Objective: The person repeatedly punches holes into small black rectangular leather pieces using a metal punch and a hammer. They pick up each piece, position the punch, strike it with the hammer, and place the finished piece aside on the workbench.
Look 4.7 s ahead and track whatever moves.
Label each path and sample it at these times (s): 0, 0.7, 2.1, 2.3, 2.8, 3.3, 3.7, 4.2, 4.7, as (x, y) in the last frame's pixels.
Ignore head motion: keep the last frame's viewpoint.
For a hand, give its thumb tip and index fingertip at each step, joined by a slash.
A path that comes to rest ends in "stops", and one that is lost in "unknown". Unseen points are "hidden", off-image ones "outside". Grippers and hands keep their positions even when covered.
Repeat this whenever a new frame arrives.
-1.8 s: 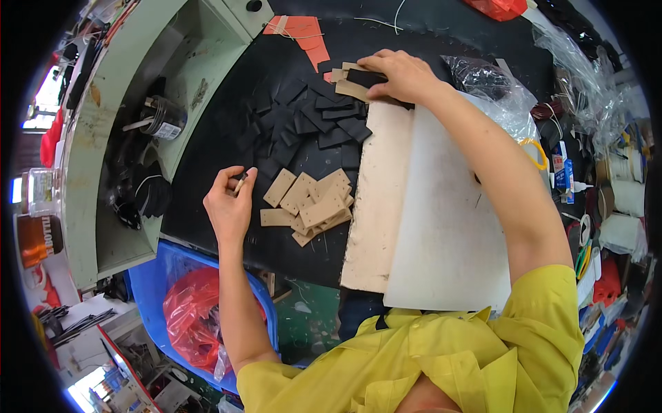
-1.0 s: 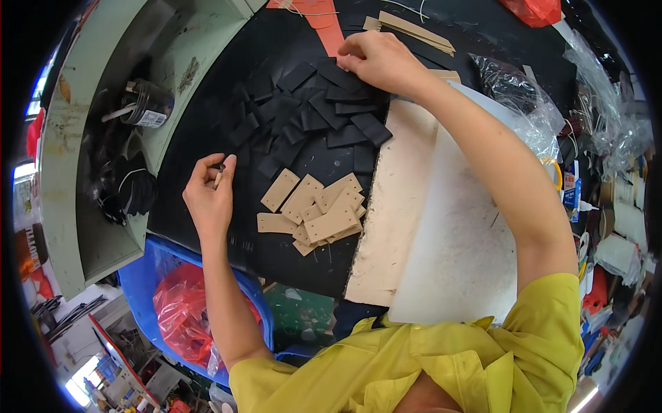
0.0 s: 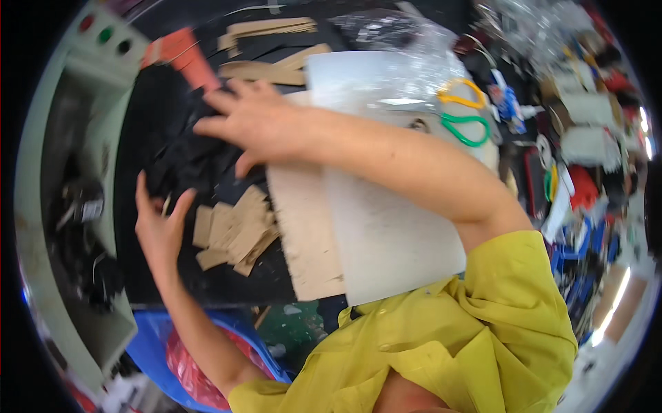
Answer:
metal punch with taped grip: (167, 204) (157, 245) (188, 166) (205, 163) (165, 174) (140, 181) (153, 179) (172, 176) (195, 173)
clear plastic bag: (398, 54) (409, 40) (403, 40) stops
bunch of black leather pieces: (202, 150) (202, 150) (196, 142) (207, 123) (412, 155) stops
smaller bunch of black leather pieces: hidden hidden (134, 180) (134, 180) (134, 180) (134, 180) (173, 153) (347, 73) (387, 120)
black rectangular leather piece: hidden hidden hidden hidden hidden hidden hidden (197, 175) (210, 165)
left hand: (186, 194)/(142, 172) (163, 223)/(150, 212) (216, 171)/(181, 141) (232, 163)/(199, 124) (358, 202)/(321, 129) (152, 166)/(130, 167) (199, 169)/(159, 129) (355, 125)/(299, 40) (210, 181)/(200, 166)
right hand: (246, 165)/(205, 127) (432, 88)/(426, 72) (220, 139)/(171, 126) (232, 133)/(175, 107) (494, 154)/(454, 105) (269, 150)/(258, 154) (225, 141)/(175, 123) (362, 105)/(322, 59) (260, 86)/(257, 72)

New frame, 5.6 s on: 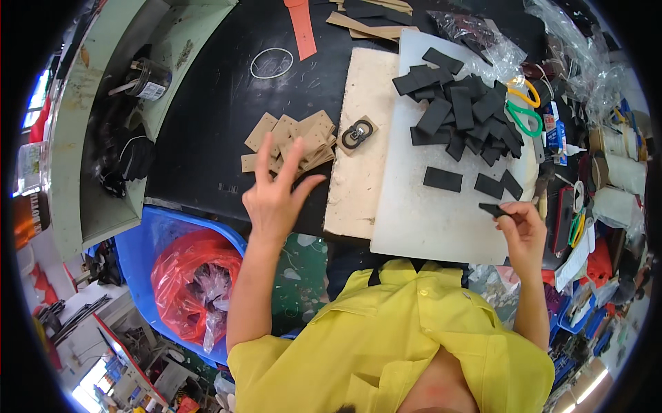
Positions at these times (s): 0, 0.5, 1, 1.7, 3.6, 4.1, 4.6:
metal punch with taped grip: hidden hidden (395, 177) (434, 247) (428, 252) (430, 253) (431, 256)
pile of tan leather pieces: (292, 144) (289, 102) stops
black rectangular template with holes: (511, 185) (511, 185) (511, 185) (511, 185) (512, 177) (460, 237) (458, 236)
black rectangular leather piece: (443, 180) (443, 180) (435, 168) (461, 238) (457, 236) hidden hidden
black rectangular leather piece: (493, 211) (455, 218) (457, 225) (460, 233) (451, 232) hidden hidden
left hand: (318, 176)/(299, 141) (269, 134)/(267, 100) (413, 181)/(414, 153) (439, 243)/(453, 212) (428, 240)/(443, 236) (434, 242)/(447, 236) (434, 243)/(450, 237)
right hand: (499, 216)/(502, 208) (467, 237)/(470, 234) (445, 265)/(442, 258) (475, 231)/(473, 227) (523, 186)/(525, 177) (472, 236)/(471, 236) (470, 237)/(472, 234)

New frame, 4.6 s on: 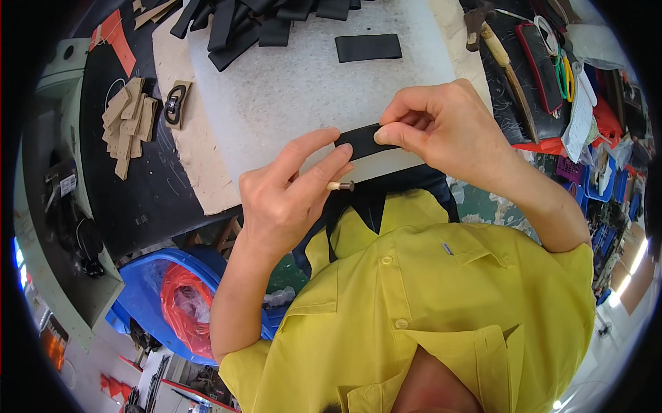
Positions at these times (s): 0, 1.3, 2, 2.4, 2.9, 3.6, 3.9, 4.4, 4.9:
metal punch with taped grip: (337, 186) hidden (339, 100) (343, 111) (356, 122) (410, 117) (395, 117) (333, 108) (354, 109)
hammer with wooden handle: (499, 56) (499, 56) (499, 56) (499, 56) (493, 47) hidden (493, 113) (467, 148) (467, 144)
black rectangular template with holes: (365, 140) (364, 140) (372, 142) (379, 142) (383, 134) stops
left hand: (339, 165)/(348, 149) (286, 142)/(286, 128) (364, 107)/(361, 99) (365, 118)/(362, 111) (381, 127)/(365, 135) (402, 129)/(387, 138) (393, 129)/(384, 133) (357, 109)/(354, 106) (373, 115)/(365, 116)
right hand: (385, 133)/(392, 128) (411, 149)/(405, 142) (405, 149)/(406, 142) (397, 147)/(408, 138) (493, 56)/(496, 39) (623, 217)/(624, 176) (490, 143)/(523, 138) (467, 164)/(488, 151) (468, 161)/(482, 145)

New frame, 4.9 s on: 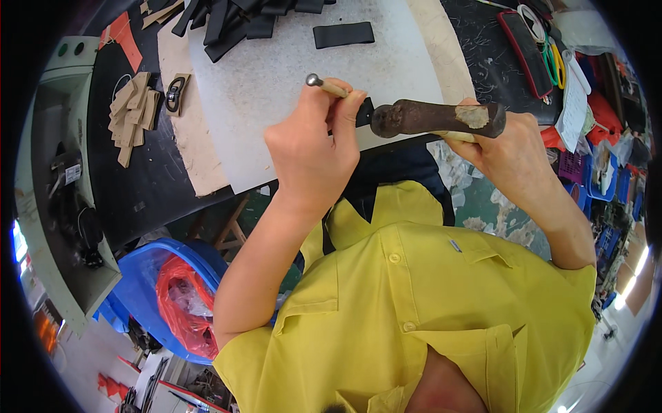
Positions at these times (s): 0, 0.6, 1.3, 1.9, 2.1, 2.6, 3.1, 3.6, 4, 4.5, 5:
metal punch with taped grip: (332, 89) (379, 72) (258, 98) (275, 116) (286, 118) (330, 103) (316, 125) (275, 101) (293, 101) (304, 105) (315, 109)
hammer with wooden handle: (450, 123) (497, 22) (429, 120) (430, 118) (430, 115) hidden (397, 96) (407, 99) (401, 100) (420, 4) (473, 34)
left hand: (350, 94)/(342, 94) (377, 90)/(359, 96) (286, 95)/(285, 94) (297, 118)/(296, 119) (306, 121)/(298, 123) (330, 117)/(319, 122) (318, 122)/(310, 123) (295, 103)/(293, 100) (309, 108)/(300, 108) (331, 108)/(318, 113) (317, 118)/(311, 113)
right hand: (450, 138)/(462, 119) (501, 54)/(527, 44) (444, 136)/(454, 110) (450, 135)/(457, 112) (449, 132)/(457, 111) (593, 68)/(557, 27) (414, 114)/(430, 97) (421, 119)/(434, 102) (420, 116)/(433, 101) (460, 22)/(476, 9) (403, 79)/(408, 60)

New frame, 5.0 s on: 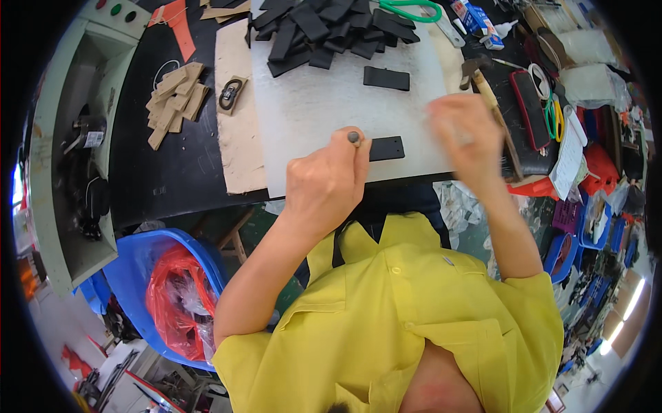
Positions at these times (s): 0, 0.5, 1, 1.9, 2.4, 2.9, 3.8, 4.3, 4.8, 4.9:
metal punch with taped grip: (355, 138) (379, 155) hidden hidden (325, 174) (339, 178) (343, 183) (350, 185) stops
black rectangular template with holes: (384, 149) (429, 93) stops
black rectangular leather piece: hidden (388, 146) (293, 140) (177, 147) stops
black rectangular leather piece: (386, 78) (386, 78) (381, 75) (406, 159) (415, 115) (425, 131) (381, 143) stops
left hand: (355, 146)/(352, 141) (360, 153)/(355, 145) (215, 116)/(204, 112) (355, 143)/(346, 128) (340, 159)/(328, 124) (350, 162)/(335, 133) (363, 167)/(345, 126) (349, 168)/(361, 153) (344, 167)/(361, 153) (343, 167)/(361, 153)
right hand: (427, 125)/(433, 109) (441, 100)/(445, 90) (416, 88)/(409, 67) (436, 155)/(436, 147) (435, 116)/(430, 115) (444, 157)/(446, 149) (399, 139)/(398, 135) (409, 136)/(416, 121) (406, 155)/(407, 144) (410, 156)/(408, 147)

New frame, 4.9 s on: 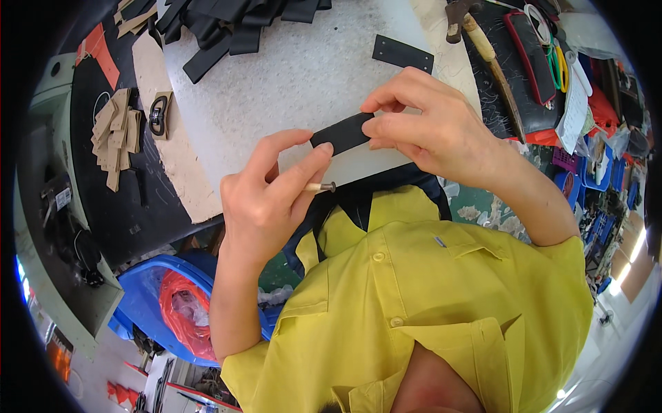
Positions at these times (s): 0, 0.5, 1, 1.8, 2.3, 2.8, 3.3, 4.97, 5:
metal punch with taped grip: (319, 187) (317, 190) (323, 179) (326, 186) (321, 188) (320, 189) (318, 190) (314, 103) (314, 104)
black rectangular template with holes: (402, 55) (398, 54) (351, 133) (341, 136) (345, 135) (346, 133) (344, 135) (351, 138) (351, 139)
left hand: (307, 166)/(324, 149) (314, 166)/(320, 150) (316, 163)/(322, 148) (320, 160)/(326, 146) (318, 159)/(323, 146) (318, 159)/(321, 147) (318, 160)/(321, 148) (336, 104)/(337, 103) (336, 104)/(336, 105)
right hand: (388, 139)/(383, 131) (422, 75)/(420, 59) (376, 118)/(373, 115) (363, 119)/(374, 106) (378, 146)/(383, 130) (378, 146)/(381, 127) (377, 144)/(379, 135) (377, 141)/(389, 137) (377, 141)/(391, 137)

